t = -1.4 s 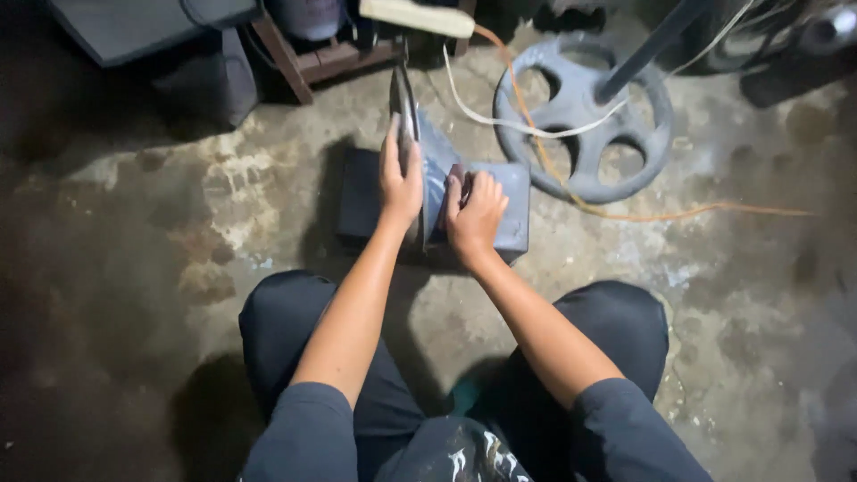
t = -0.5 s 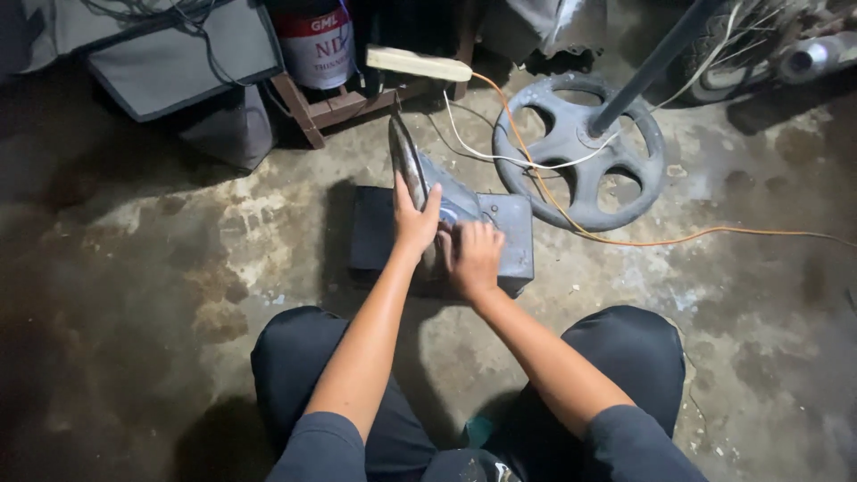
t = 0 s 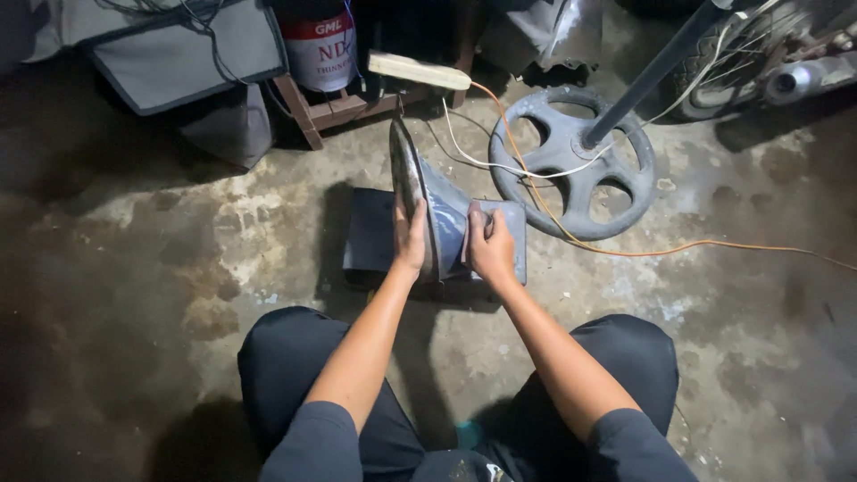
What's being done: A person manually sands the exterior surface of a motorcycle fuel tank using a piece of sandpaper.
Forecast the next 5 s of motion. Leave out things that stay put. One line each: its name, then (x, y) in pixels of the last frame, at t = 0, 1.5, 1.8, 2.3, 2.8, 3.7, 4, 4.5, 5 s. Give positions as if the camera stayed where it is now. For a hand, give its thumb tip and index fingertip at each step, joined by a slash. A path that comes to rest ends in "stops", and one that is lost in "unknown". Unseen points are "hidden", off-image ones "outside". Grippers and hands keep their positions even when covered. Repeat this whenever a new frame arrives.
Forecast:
dark blue motorcycle body panel: (437, 212) (446, 232) (445, 232) (447, 231) (447, 229) (449, 228) stops
folded piece of sandpaper: (474, 234) (473, 251) (477, 253) (480, 241) (474, 247) (469, 254) (469, 257) (478, 238) (483, 268)
left hand: (421, 194)/(401, 180) (440, 200)/(432, 174) (437, 202)/(429, 180) (439, 204)/(431, 185) (443, 201)/(433, 183) (444, 201)/(433, 182) (444, 203)/(434, 182) stops
right hand: (473, 215)/(481, 224) (461, 244)/(476, 245) (460, 247)/(478, 251) (462, 233)/(479, 234) (458, 240)/(474, 240) (457, 249)/(470, 245) (459, 252)/(472, 248) (464, 231)/(479, 232) (465, 260)/(482, 260)

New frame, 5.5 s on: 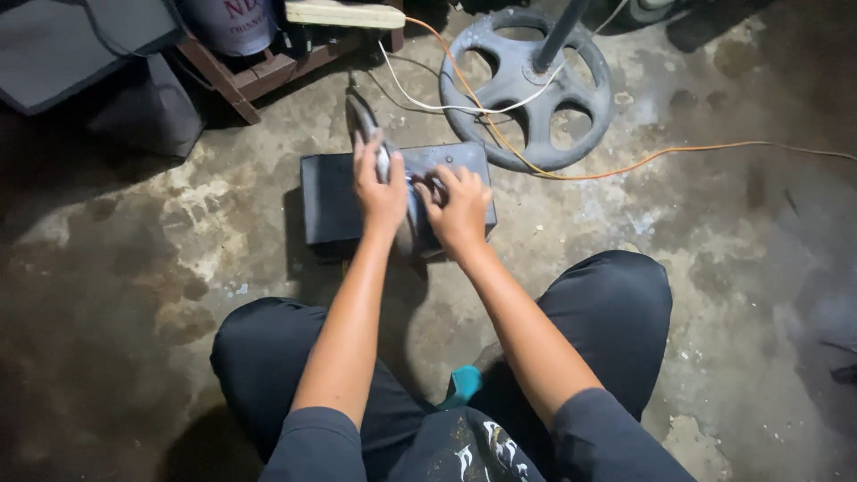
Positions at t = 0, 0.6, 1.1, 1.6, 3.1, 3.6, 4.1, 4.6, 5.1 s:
folded piece of sandpaper: (437, 190) (449, 226) (437, 193) (438, 212) (440, 200) (427, 173) (425, 175) (430, 214) (437, 239)
right hand: (418, 187)/(430, 181) (427, 220)/(441, 215) (415, 188)/(429, 182) (420, 207)/(434, 204) (425, 192)/(439, 188) (412, 165)/(427, 164) (409, 168)/(432, 174) (414, 202)/(437, 205) (417, 231)/(436, 233)

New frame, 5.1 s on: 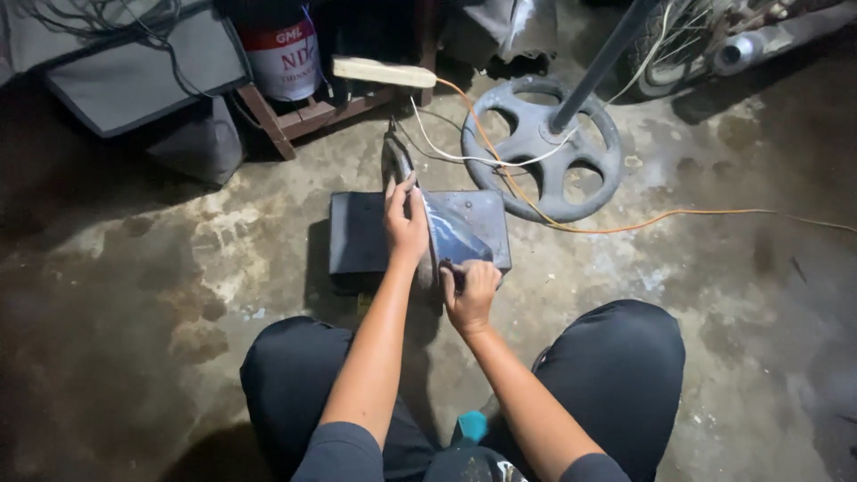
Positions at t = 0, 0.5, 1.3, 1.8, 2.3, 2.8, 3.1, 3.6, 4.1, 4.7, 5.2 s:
folded piece of sandpaper: (458, 278) (451, 245) (454, 247) (457, 270) (457, 266) (453, 247) (453, 240) (453, 236) (455, 265) (444, 220) (444, 209)
right hand: (439, 269)/(457, 272) (435, 234)/(458, 244) (435, 233)/(452, 242) (437, 260)/(448, 259) (437, 257)/(450, 254) (435, 237)/(448, 234) (436, 231)/(450, 227) (436, 224)/(451, 230) (438, 252)/(447, 253) (427, 210)/(438, 207) (427, 202)/(440, 200)

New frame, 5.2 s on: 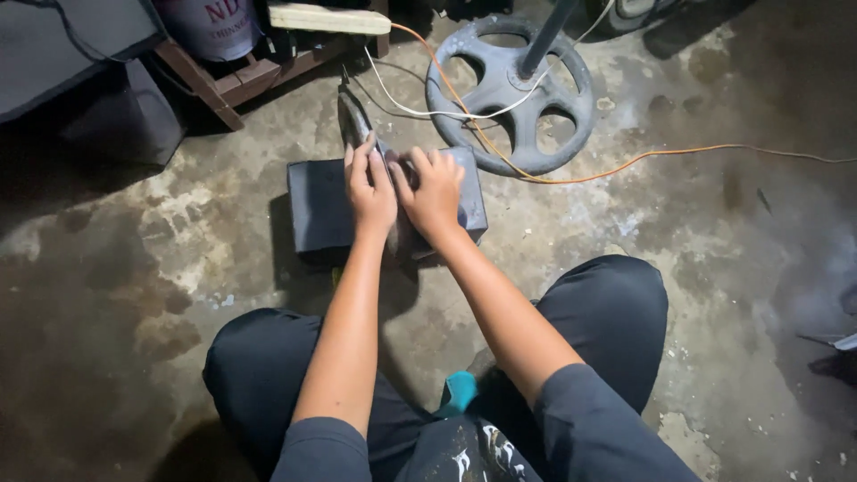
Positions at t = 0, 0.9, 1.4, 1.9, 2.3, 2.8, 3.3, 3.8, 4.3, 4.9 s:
dark blue motorcycle body panel: (394, 179) (420, 193) (420, 193) (420, 193) (420, 193) (412, 202) (409, 182) stops
folded piece of sandpaper: (410, 173) (482, 175) (460, 170) (454, 173) (436, 211) (445, 209) (437, 223) (439, 196) (439, 179) (444, 184)
left hand: (373, 150)/(374, 135) (476, 169)/(456, 140) (448, 191)/(455, 144) (427, 181)/(438, 157) (410, 188)/(420, 158) (419, 168)/(410, 147) (401, 160)/(358, 136) (401, 155)/(357, 134) (388, 151)/(359, 137) (392, 151)/(363, 134)
right hand: (390, 167)/(404, 164) (492, 164)/(494, 138) (470, 155)/(469, 151) (425, 240)/(432, 184) (447, 255)/(429, 208) (454, 224)/(439, 186) (429, 255)/(445, 196) (410, 223)/(440, 167) (422, 197)/(432, 164) (433, 181)/(437, 162)

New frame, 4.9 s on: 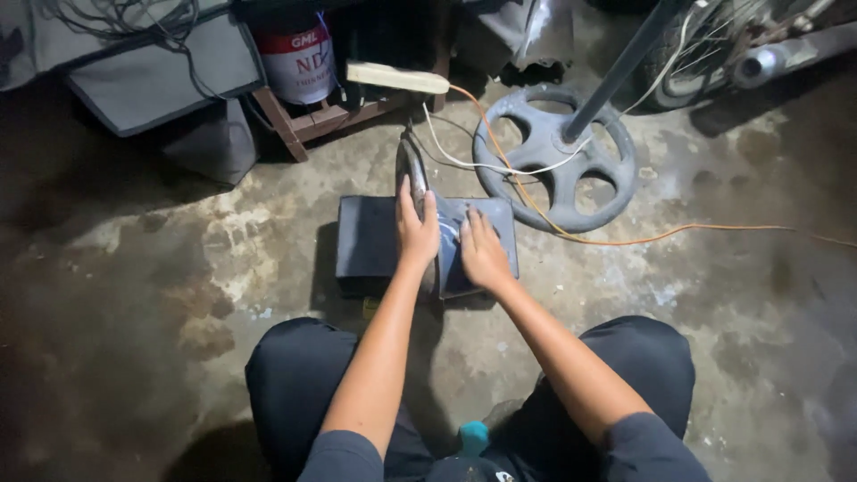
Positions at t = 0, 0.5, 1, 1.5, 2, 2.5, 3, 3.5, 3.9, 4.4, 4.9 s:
folded piece of sandpaper: (473, 228) (469, 223) (472, 225) (473, 225) (473, 224) (470, 226) (479, 224) (480, 229) (492, 228) (485, 233) (473, 223)
left hand: (428, 192)/(404, 174) (431, 191)/(402, 173) (430, 191)/(403, 168) (429, 191)/(413, 166) (433, 195)/(419, 161) (433, 194)/(419, 163) stops
right hand: (463, 224)/(469, 206) (459, 226)/(464, 209) (457, 237)/(466, 214) (450, 244)/(463, 214) (459, 224)/(466, 210) (459, 222)/(470, 206) (462, 230)/(472, 209) (464, 237)/(474, 217) (486, 222)/(494, 213) (463, 248)/(479, 221) (454, 237)/(467, 208)

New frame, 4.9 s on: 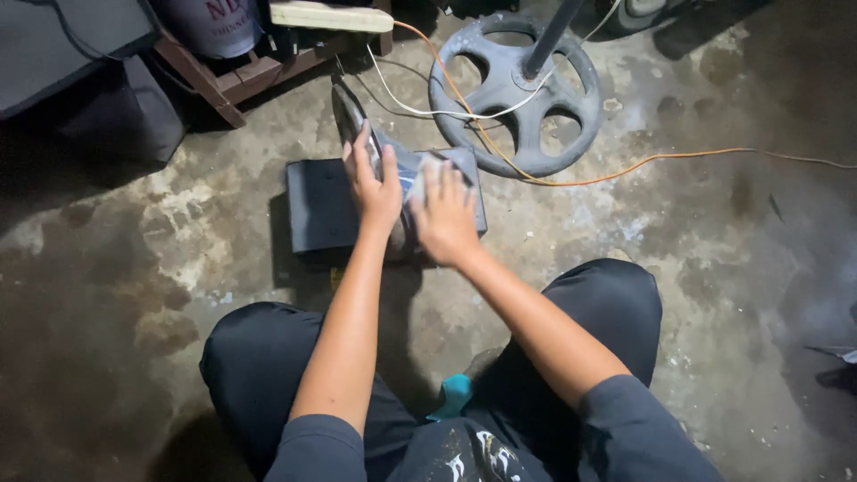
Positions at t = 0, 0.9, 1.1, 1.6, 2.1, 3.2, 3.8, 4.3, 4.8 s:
folded piece of sandpaper: (434, 181) (429, 171) (429, 174) (437, 177) (434, 176) (433, 171) (433, 172) (421, 169) (422, 178)
left hand: (388, 150)/(367, 125) (370, 143)/(367, 117) (374, 146)/(370, 121) (383, 146)/(373, 122) (379, 150)/(372, 128) (357, 144)/(365, 118) (358, 142)/(365, 115) (353, 143)/(365, 117) (371, 147)/(369, 122)
right hand: (414, 198)/(426, 165) (410, 182)/(408, 153) (405, 184)/(408, 157) (418, 172)/(423, 158) (426, 171)/(428, 153) (389, 213)/(411, 163) (405, 191)/(415, 151) (383, 202)/(394, 149) (381, 226)/(395, 168)

